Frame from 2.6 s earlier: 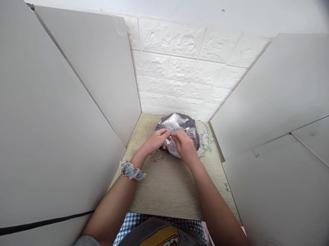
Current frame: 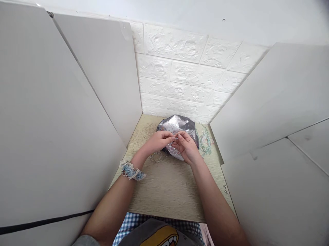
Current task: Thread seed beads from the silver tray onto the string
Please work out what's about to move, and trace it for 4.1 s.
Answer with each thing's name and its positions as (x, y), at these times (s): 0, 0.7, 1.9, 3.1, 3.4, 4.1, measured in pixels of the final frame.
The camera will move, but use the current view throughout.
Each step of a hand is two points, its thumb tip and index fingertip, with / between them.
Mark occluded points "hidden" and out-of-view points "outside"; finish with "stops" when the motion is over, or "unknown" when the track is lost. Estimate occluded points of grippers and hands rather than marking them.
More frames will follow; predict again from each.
right hand: (179, 137)/(179, 135) (179, 137)/(178, 135) (177, 138)/(177, 137) (177, 138)/(175, 140) (180, 137)/(178, 139) (182, 145)/(180, 148)

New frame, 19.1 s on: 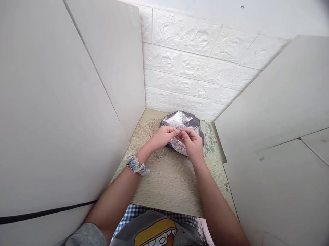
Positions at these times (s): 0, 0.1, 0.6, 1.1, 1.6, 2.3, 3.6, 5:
left hand: (181, 131)/(182, 138) (181, 132)/(182, 138) (182, 131)/(181, 138) (182, 133)/(178, 139) (180, 135)/(176, 138) (171, 139)/(172, 139) (177, 138)/(178, 139) (180, 127)/(184, 126)
right hand: (183, 132)/(181, 132) (183, 133)/(181, 132) (183, 133)/(179, 134) (186, 132)/(184, 135) (212, 128)/(211, 130) (230, 133)/(225, 132) (224, 130)/(218, 130) (181, 135)/(177, 136)

